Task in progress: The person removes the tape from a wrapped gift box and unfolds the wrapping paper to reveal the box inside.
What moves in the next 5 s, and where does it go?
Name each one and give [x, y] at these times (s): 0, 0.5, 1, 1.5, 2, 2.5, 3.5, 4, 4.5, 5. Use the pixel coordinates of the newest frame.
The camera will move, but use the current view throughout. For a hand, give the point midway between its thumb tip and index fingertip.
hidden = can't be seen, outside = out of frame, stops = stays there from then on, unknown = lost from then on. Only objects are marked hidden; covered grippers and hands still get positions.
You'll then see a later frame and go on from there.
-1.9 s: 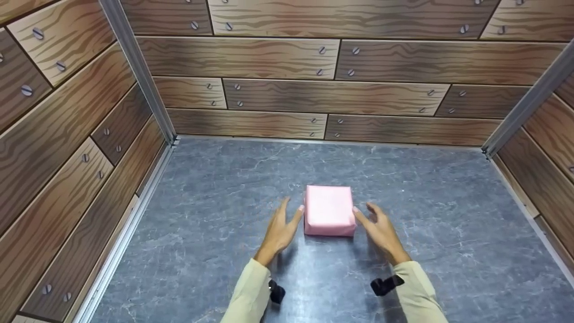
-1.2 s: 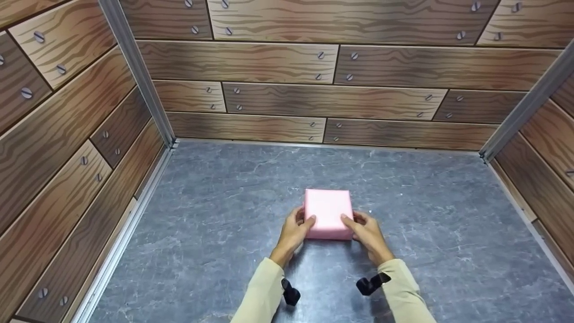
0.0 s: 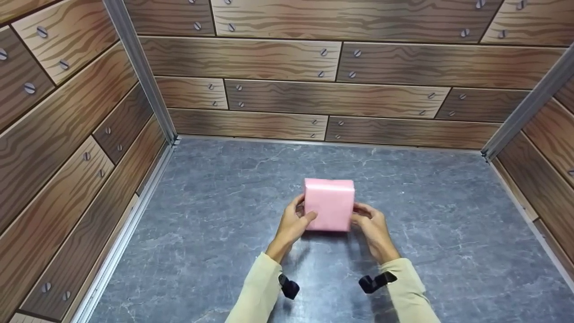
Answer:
gift box: [329, 205] [328, 203] [331, 212] [327, 217] stops
pink wrapping paper: [329, 205] [328, 203] [331, 212] [327, 217] [326, 222] [326, 222] [329, 217] [328, 217] [332, 218] [333, 219]
left hand: [319, 206] [312, 200] [312, 201] [313, 210] [313, 224] [322, 220] [340, 219] stops

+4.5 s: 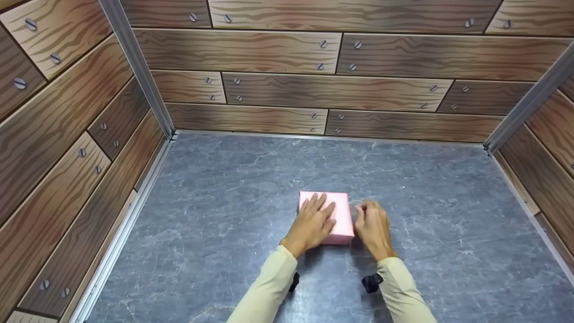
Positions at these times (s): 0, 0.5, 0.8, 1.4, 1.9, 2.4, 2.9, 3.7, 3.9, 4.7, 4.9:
left hand: [340, 214] [340, 214] [340, 214] [340, 213] [333, 215] stops
right hand: [364, 212] [368, 209] [363, 211] [354, 226] [356, 223] [349, 219] [349, 217] [341, 210] [342, 208] [353, 207] [356, 207]

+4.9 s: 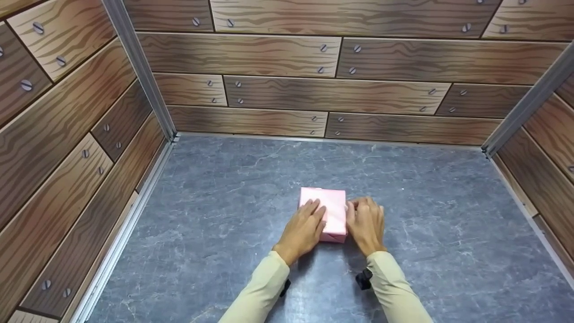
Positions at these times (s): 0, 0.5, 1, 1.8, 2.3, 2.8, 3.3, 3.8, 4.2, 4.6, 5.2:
right hand: [356, 208] [363, 210] [366, 213] [372, 213] [364, 218] [348, 230] [347, 224] [347, 217] [350, 217] [348, 216] [344, 211]

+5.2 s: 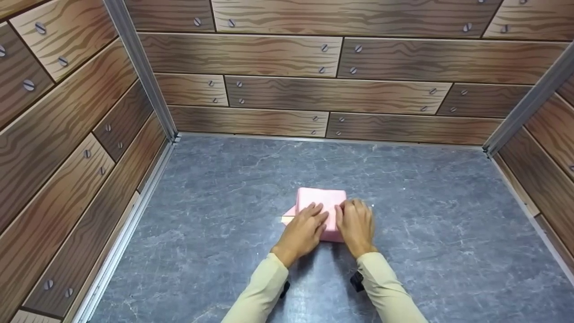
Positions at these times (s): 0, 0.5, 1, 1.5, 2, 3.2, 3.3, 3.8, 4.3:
left hand: [333, 221] [333, 221] [333, 221] [333, 221] [332, 222] [311, 227] [311, 228] [310, 227] [311, 221]
right hand: [346, 210] [352, 208] [358, 209] [363, 210] [371, 209] [351, 230] [350, 230] [350, 224] [351, 217]

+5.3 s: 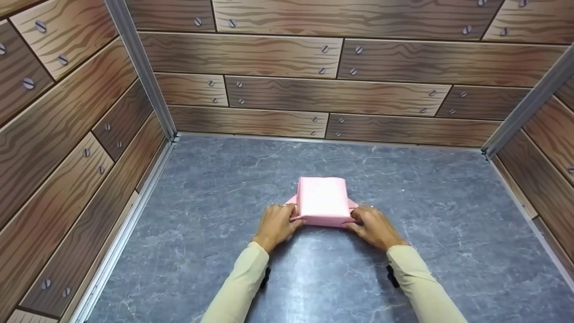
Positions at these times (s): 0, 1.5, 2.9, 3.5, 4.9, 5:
pink wrapping paper: [324, 203] [322, 204] [323, 205] [323, 206] [328, 229] [328, 232]
left hand: [308, 223] [309, 223] [307, 221] [309, 226] [301, 240] [300, 242]
right hand: [354, 226] [352, 224] [354, 227] [351, 228] [366, 242] [366, 244]

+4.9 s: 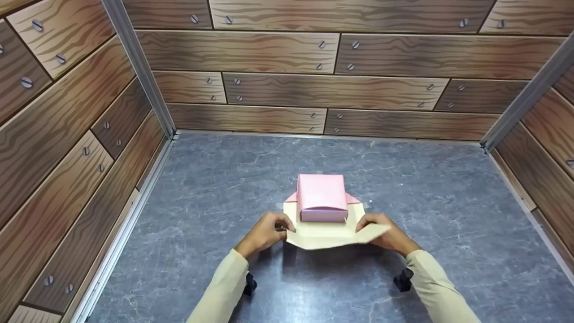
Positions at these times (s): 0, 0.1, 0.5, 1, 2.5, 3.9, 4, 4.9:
pink wrapping paper: [326, 223] [327, 226] [328, 233] [329, 239] [328, 242] [329, 238] stops
left hand: [300, 235] [300, 237] [298, 242] [297, 244] [312, 257] [324, 211] [319, 204] [313, 168]
right hand: [365, 236] [365, 238] [367, 243] [376, 242] [356, 252] [346, 215] [348, 207] [361, 178]

